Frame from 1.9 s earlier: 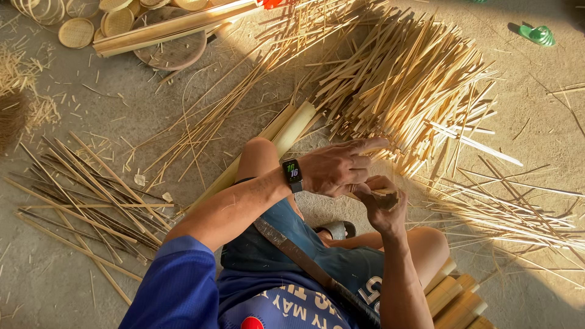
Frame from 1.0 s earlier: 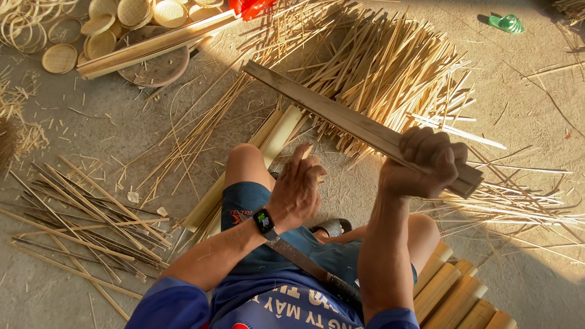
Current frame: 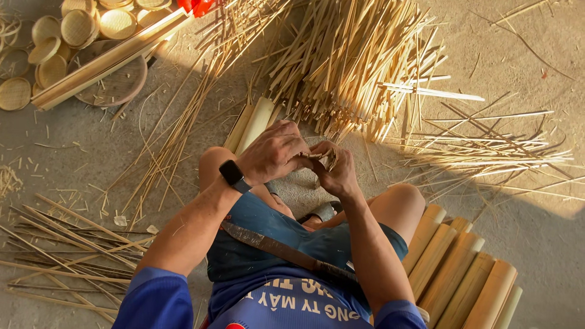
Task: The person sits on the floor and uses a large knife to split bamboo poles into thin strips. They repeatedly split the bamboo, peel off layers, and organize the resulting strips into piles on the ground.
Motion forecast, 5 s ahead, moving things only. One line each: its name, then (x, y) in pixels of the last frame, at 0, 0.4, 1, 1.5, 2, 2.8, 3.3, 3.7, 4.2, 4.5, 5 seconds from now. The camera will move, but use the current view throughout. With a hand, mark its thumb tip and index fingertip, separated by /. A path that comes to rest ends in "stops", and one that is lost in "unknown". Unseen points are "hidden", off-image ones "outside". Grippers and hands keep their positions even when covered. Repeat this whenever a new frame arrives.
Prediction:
bunch of split bamboo strips: (315, 160) (321, 158) (355, 171) (318, 151) (337, 163) (365, 189) (347, 215) (339, 218) stops
left hand: (307, 165)/(305, 153) (305, 166)/(306, 148) (285, 146)/(290, 128) (314, 158)/(314, 146) (282, 125)/(276, 122) (306, 166)/(305, 157) (307, 167)/(308, 157) (311, 169)/(315, 161) (278, 145)/(277, 143) (307, 152)/(311, 149) (271, 130)/(267, 129)
right hand: (302, 162)/(312, 158) (309, 160)/(315, 156) (347, 157)/(366, 144) (306, 156)/(312, 152) (332, 146)/(330, 148) (411, 198)/(420, 201) (323, 257)/(337, 233) (314, 176)/(319, 155) (358, 144)/(358, 146) (313, 151)/(310, 152) (358, 143)/(357, 140)

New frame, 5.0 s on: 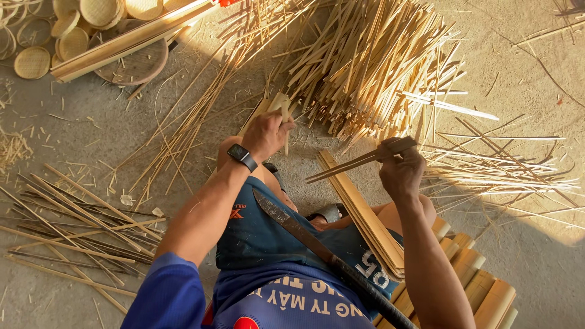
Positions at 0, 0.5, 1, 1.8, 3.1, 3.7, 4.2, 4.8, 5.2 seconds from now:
large knife with black handle: (334, 260) (334, 260) (325, 267) stops
bunch of split bamboo strips: (362, 216) (362, 216) (362, 216) (362, 216) (370, 214) (362, 160) (355, 155) (361, 129) (366, 124)
left hand: (293, 124)/(289, 122) (328, 184)/(328, 153) (313, 273)/(310, 260) (305, 168)/(302, 157) (374, 241)/(390, 238) (341, 170)/(348, 145) (348, 180)/(355, 147) (360, 109)/(349, 125) (358, 103)/(350, 121)
right hand: (380, 147)/(380, 144) (348, 165)/(343, 165) (354, 158)/(353, 156) outside/(570, 159) (398, 205)/(394, 199) (339, 168)/(355, 145) (347, 163)/(352, 151) (354, 137)/(362, 124) (361, 133)/(368, 126)

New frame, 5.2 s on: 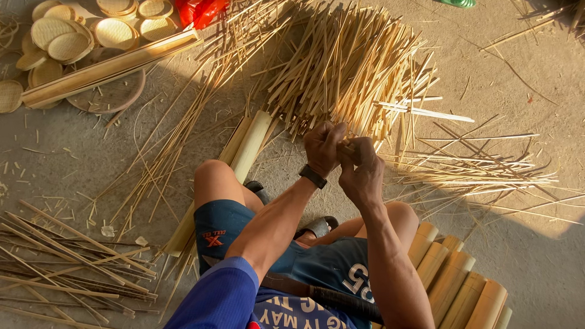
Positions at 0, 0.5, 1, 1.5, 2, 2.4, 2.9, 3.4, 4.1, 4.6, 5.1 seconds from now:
bunch of split bamboo strips: (344, 149) (340, 167) (355, 210) (342, 203) (342, 190) (338, 193) (333, 183) (335, 149) (316, 172) (368, 188) (407, 177)
left hand: (339, 123)/(332, 141) (334, 127)/(327, 146) (248, 114)/(256, 131) (322, 153)/(326, 164) (346, 193)/(352, 177) (337, 202)/(332, 195) (334, 200)/(338, 193) (354, 125)/(349, 127) (335, 126)/(332, 132) (249, 113)/(251, 121) (283, 98)/(274, 106)
right hand: (343, 153)/(349, 146) (346, 167)/(352, 159) (410, 192)/(421, 186) (387, 165)/(381, 177) (362, 157)/(368, 164) (359, 162)/(357, 173) (361, 154)/(353, 161) (364, 127)/(344, 138) (364, 127)/(342, 136) (456, 153)/(432, 161) (449, 162)/(432, 176)

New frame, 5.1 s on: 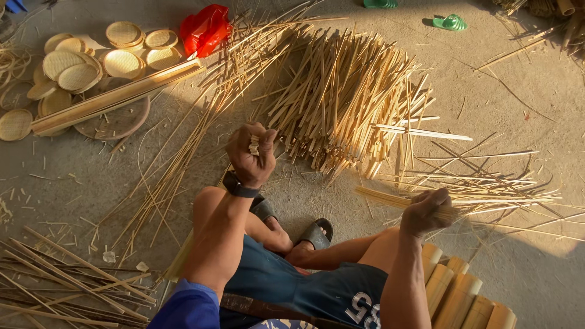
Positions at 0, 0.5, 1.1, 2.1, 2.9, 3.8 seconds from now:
large knife with black handle: (288, 314) (288, 314) (288, 314) hidden (293, 313) (362, 295)
bunch of split bamboo strips: (402, 202) (338, 193) (273, 144) (353, 115) hidden hidden
pale bamboo tube: (240, 191) (240, 191) (240, 191) (240, 191) (240, 216) (213, 146)
left hand: (271, 131)/(264, 138) (346, 208)/(336, 174) (285, 156)/(285, 155) (224, 206)/(217, 200) (240, 248)/(225, 240) (196, 163)/(233, 141)
right hand: (442, 188)/(426, 203) (348, 204)/(342, 180) (309, 223)/(335, 174) (332, 141)/(335, 146) outside (351, 284)/(353, 286)

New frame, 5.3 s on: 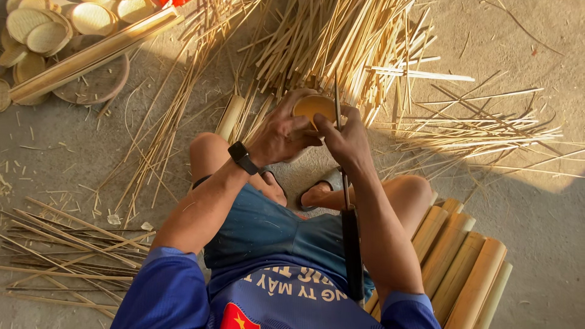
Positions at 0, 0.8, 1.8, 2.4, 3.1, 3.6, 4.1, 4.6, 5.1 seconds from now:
large knife with black handle: (346, 192) (424, 200) (372, 192) (327, 196) (328, 194) (330, 201) (333, 202) (331, 195) (335, 198)
pale bamboo tube: (313, 119) (254, 145) (301, 229) stops
narrow bamboo slat: hidden (385, 137) (293, 122) (304, 144) (308, 142) (309, 145) (317, 129) (313, 136) (317, 146)
left hand: (319, 144)/(322, 124) (259, 162)/(237, 143) (294, 115)/(293, 107) (309, 145)/(311, 136) (308, 143)/(311, 137) (307, 141)/(309, 135) (311, 129)/(312, 123) (311, 138)/(315, 129) (316, 143)/(319, 137)
right hand: (318, 116)/(339, 107) (430, 148)/(421, 152) (361, 153)/(354, 120) (315, 164)/(319, 127) (315, 164)/(318, 126) (317, 162)/(319, 124) (320, 154)/(326, 125) (320, 162)/(330, 119) (323, 160)/(326, 122)

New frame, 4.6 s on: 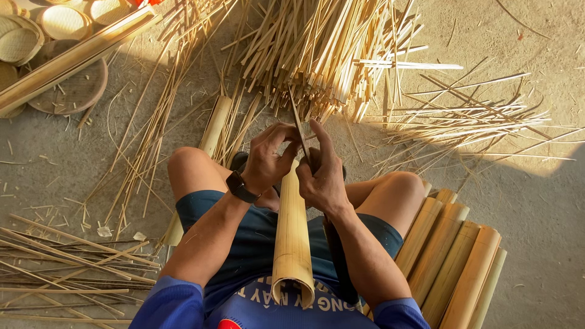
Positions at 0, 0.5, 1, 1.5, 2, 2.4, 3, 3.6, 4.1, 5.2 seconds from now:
large knife with black handle: (322, 199) (326, 203) (314, 202) (326, 143) (327, 122) (308, 136) (333, 132) (370, 132) (480, 173) (366, 207)
pale bamboo tube: (292, 234) (292, 234) (292, 234) (292, 234) (292, 234) (292, 234) (292, 234) (292, 234) (292, 234) (268, 113)
narrow bamboo slat: (300, 139) (306, 146) (297, 138) (280, 128) (257, 119) (284, 127) (223, 98) (313, 123) (353, 34) (332, 16)
left hand: (298, 141)/(301, 131) (304, 143)/(307, 138) (284, 142)/(286, 138) (273, 124)/(274, 108) (249, 104)/(247, 96) (273, 120)/(276, 115) (223, 95)/(216, 90) (267, 156)/(268, 145) (302, 100)/(293, 106) (279, 135)/(258, 98)
right hand: (308, 165)/(316, 120) (312, 164)/(313, 124) (296, 155)/(312, 123) (308, 80)/(311, 44) (314, 100)/(311, 94) (275, 123)/(283, 102) (313, 110)/(316, 108) (362, 103)/(357, 99) (538, 121)/(523, 104) (372, 137)/(349, 116)

